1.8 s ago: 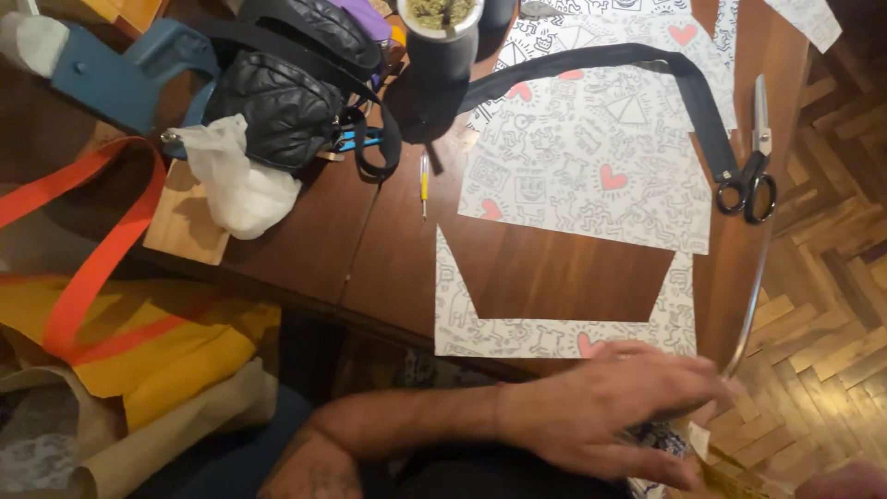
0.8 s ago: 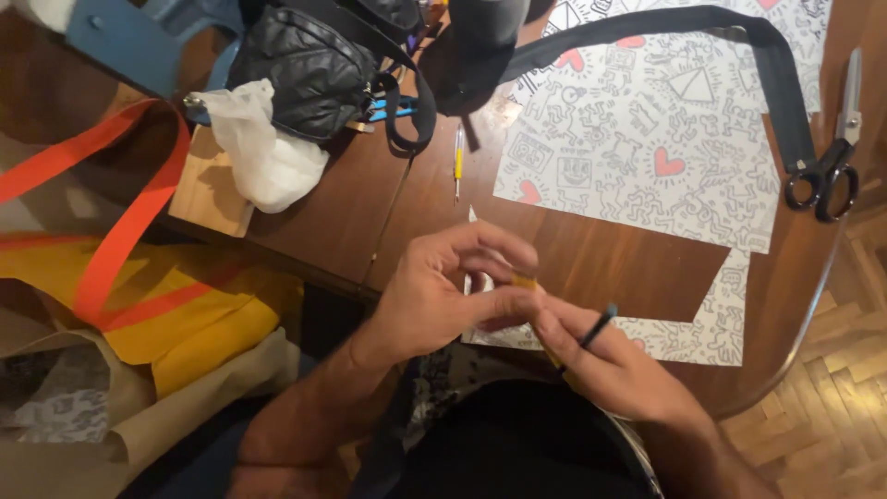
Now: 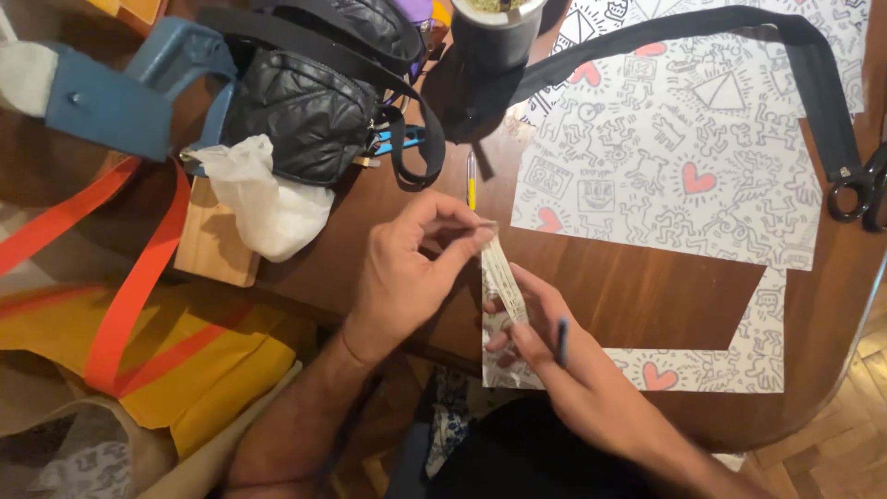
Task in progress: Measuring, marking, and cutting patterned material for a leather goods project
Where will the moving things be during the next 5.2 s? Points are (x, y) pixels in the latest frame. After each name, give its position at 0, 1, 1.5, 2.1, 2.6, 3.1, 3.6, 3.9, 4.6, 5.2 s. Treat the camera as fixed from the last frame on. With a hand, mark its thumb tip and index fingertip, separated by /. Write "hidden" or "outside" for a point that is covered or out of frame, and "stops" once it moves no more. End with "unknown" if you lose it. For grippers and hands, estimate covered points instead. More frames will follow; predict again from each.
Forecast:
measuring tape: (506, 288) (492, 258) (490, 264) (491, 261) (487, 263) (487, 262) (494, 266) (491, 269) (495, 274) (497, 276)
blue and black pencil: (563, 341) (585, 305) (573, 325) (570, 327) (541, 342) (556, 331) (628, 343) (658, 358) (567, 230) (567, 222)
left hand: (491, 235)/(476, 230) (498, 191)/(501, 177) (489, 218)/(493, 179) (491, 227)/(492, 174) (491, 230)/(493, 176) (492, 231)/(495, 177) (493, 231)/(496, 177) (493, 232)/(497, 178) (489, 239)/(499, 174) (499, 215)/(502, 178)
right hand: (518, 326)/(497, 271) (530, 295)/(493, 264) (518, 312)/(488, 282) (516, 312)/(484, 291) (494, 322)/(460, 313) (506, 312)/(468, 305) (580, 299)/(522, 311) (653, 318)/(594, 339) (543, 248)/(540, 230) (547, 234)/(550, 228)

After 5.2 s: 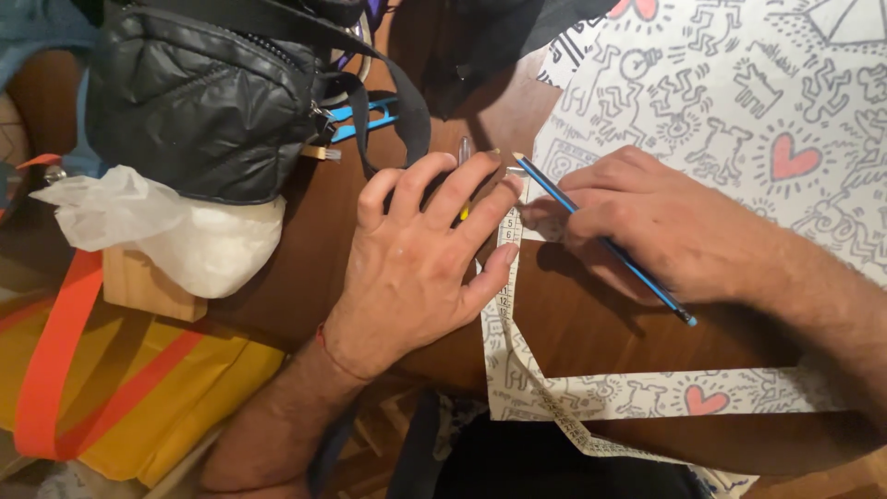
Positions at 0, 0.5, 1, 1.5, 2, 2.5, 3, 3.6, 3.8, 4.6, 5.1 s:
measuring tape: (509, 326) (506, 313) (507, 309) (503, 314) (520, 325) (525, 326) (522, 328) (523, 324) (524, 321) (524, 318) (518, 308)
blue and black pencil: (604, 238) (601, 187) (604, 181) (602, 181) (613, 186) (616, 182) (616, 181) (615, 180) (616, 180) (775, 120) (711, 140)
left hand: (510, 237)/(513, 184) (510, 237)/(509, 181) (516, 238)/(514, 178) (514, 248)/(509, 210) (538, 253)/(543, 220) (545, 255)/(545, 211) (531, 257)/(531, 212) (530, 257)/(537, 204) (530, 254)/(537, 202) (534, 261)/(538, 198) (527, 253)/(533, 192)
right hand: (576, 253)/(581, 247) (562, 242)/(577, 189) (569, 245)/(577, 189) (563, 245)/(578, 178) (573, 239)/(586, 181) (573, 243)/(587, 182) (570, 243)/(590, 180) (571, 242)/(589, 180) (573, 242)/(588, 181) (768, 98)/(678, 93) (572, 164)/(561, 158)

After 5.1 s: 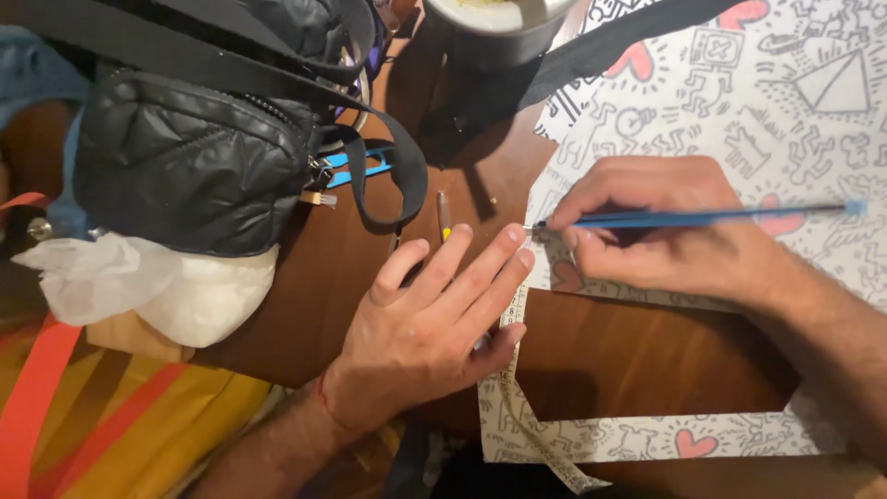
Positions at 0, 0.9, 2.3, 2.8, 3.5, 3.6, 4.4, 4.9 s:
measuring tape: (510, 371) (509, 370) (506, 404) (517, 414) outside outside outside outside
blue and black pencil: (700, 216) (702, 211) (658, 248) (742, 224) (801, 445) (864, 464) outside outside
doodle-patterned cut panel: (741, 173) (741, 173) (741, 173) (741, 173) (643, 165) (678, 176) stops
left hand: (520, 316)/(526, 253) (519, 312)/(524, 249) (518, 352)/(515, 264) (523, 355)/(524, 266) (615, 376)/(613, 362) (640, 381)/(618, 358) outside outside
right hand: (564, 228)/(554, 220) (558, 234)/(560, 232) (553, 295)/(539, 301) (600, 250)/(575, 241) (756, 441)/(755, 411) (805, 445)/(819, 427) outside (847, 453)/outside

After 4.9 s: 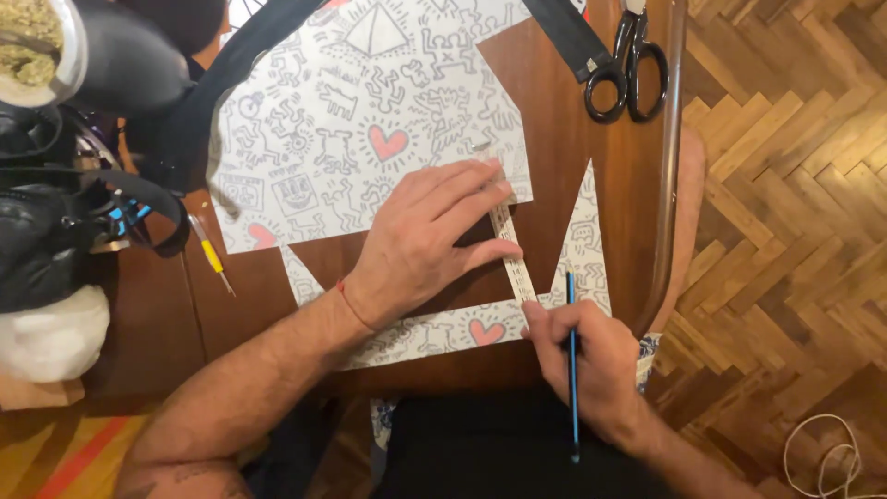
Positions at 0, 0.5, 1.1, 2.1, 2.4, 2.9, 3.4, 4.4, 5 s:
measuring tape: (516, 266) (507, 273) (525, 230) (523, 222) stops
blue and black pencil: (572, 365) (544, 363) (550, 346) (550, 347) (552, 349) (553, 346) stops
left hand: (529, 250)/(502, 192) (516, 244)/(503, 185) (535, 238)/(510, 169) (537, 223)/(517, 167) (539, 224)/(517, 166) (538, 222)/(519, 161) (534, 222)/(519, 161) (537, 224)/(523, 152) (537, 223)/(512, 174)
right hand: (529, 315)/(561, 343) (499, 320)/(531, 335) (507, 322)/(533, 326) (506, 325)/(533, 338) (503, 334)/(535, 341) (501, 335)/(534, 341) (501, 333)/(532, 337) (499, 324)/(531, 331) (502, 326)/(532, 331)

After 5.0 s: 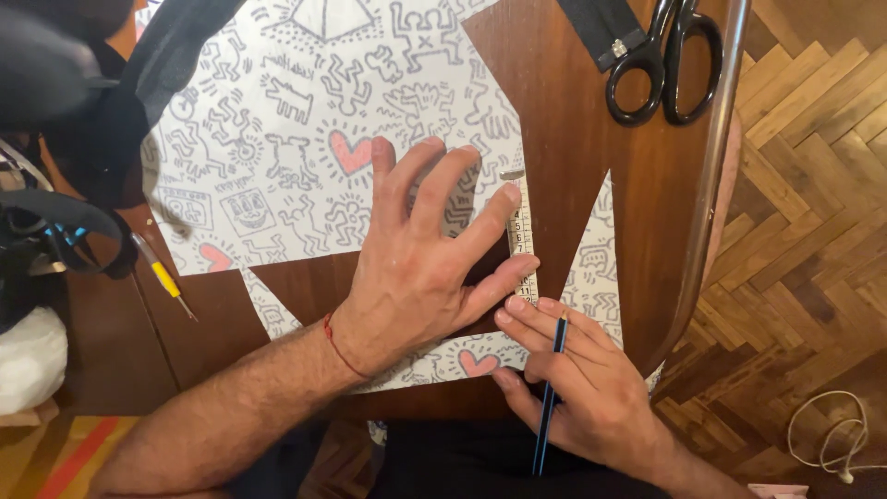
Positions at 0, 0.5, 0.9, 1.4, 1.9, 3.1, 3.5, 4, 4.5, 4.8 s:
measuring tape: (523, 247) (529, 300) (531, 302) (534, 296) (533, 278) (529, 281) (527, 284) (526, 284) (525, 282) (528, 292)
blue and black pencil: (549, 394) (778, 392) (777, 309) (683, 341) (592, 372) (705, 109) (695, 121) (689, 127) (694, 116) (723, 149)
left hand: (539, 256)/(508, 195) (540, 257)/(506, 197) (540, 255)/(508, 195) (540, 247)/(512, 176) (544, 246)/(520, 188) (542, 249)/(514, 178) stops
right hand: (493, 371)/(528, 379) (796, 422)/(754, 375) (721, 240)/(697, 214) (626, 307)/(584, 278) (520, 351)/(541, 298) (559, 144)/(541, 146) (553, 147)/(534, 152) (551, 149)/(528, 154) (547, 149)/(527, 156) (594, 115)/(568, 125)

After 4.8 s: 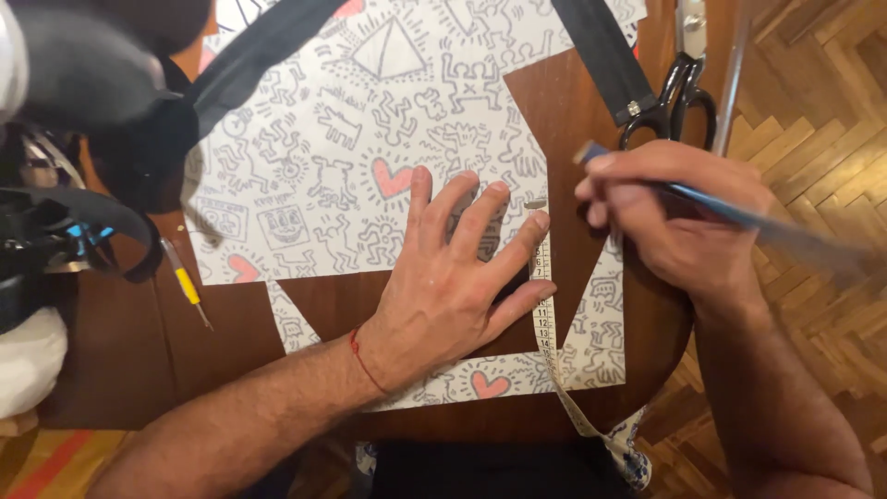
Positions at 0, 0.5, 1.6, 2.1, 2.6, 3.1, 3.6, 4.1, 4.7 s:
measuring tape: (545, 319) outside outside (341, 480) (270, 430) (280, 410) (275, 409) (266, 415) (266, 411)
blue and black pencil: (721, 208) (725, 297) outside outside outside (366, 490) (360, 480) (348, 485) (351, 476)
left hand: (553, 281)/(537, 217) (543, 468)/(576, 433) outside/(504, 482) outside/(256, 481) (223, 403)/(180, 386) (238, 370)/(183, 353) (239, 363)/(191, 347) stops
right hand: (613, 170)/(591, 176) (607, 261)/(591, 246) (546, 494)/(543, 493) (401, 466)/(403, 455) (322, 461)/(319, 447) (332, 445)/(352, 456) (325, 445)/(347, 460) (309, 455)/(334, 460) (311, 453)/(337, 453)

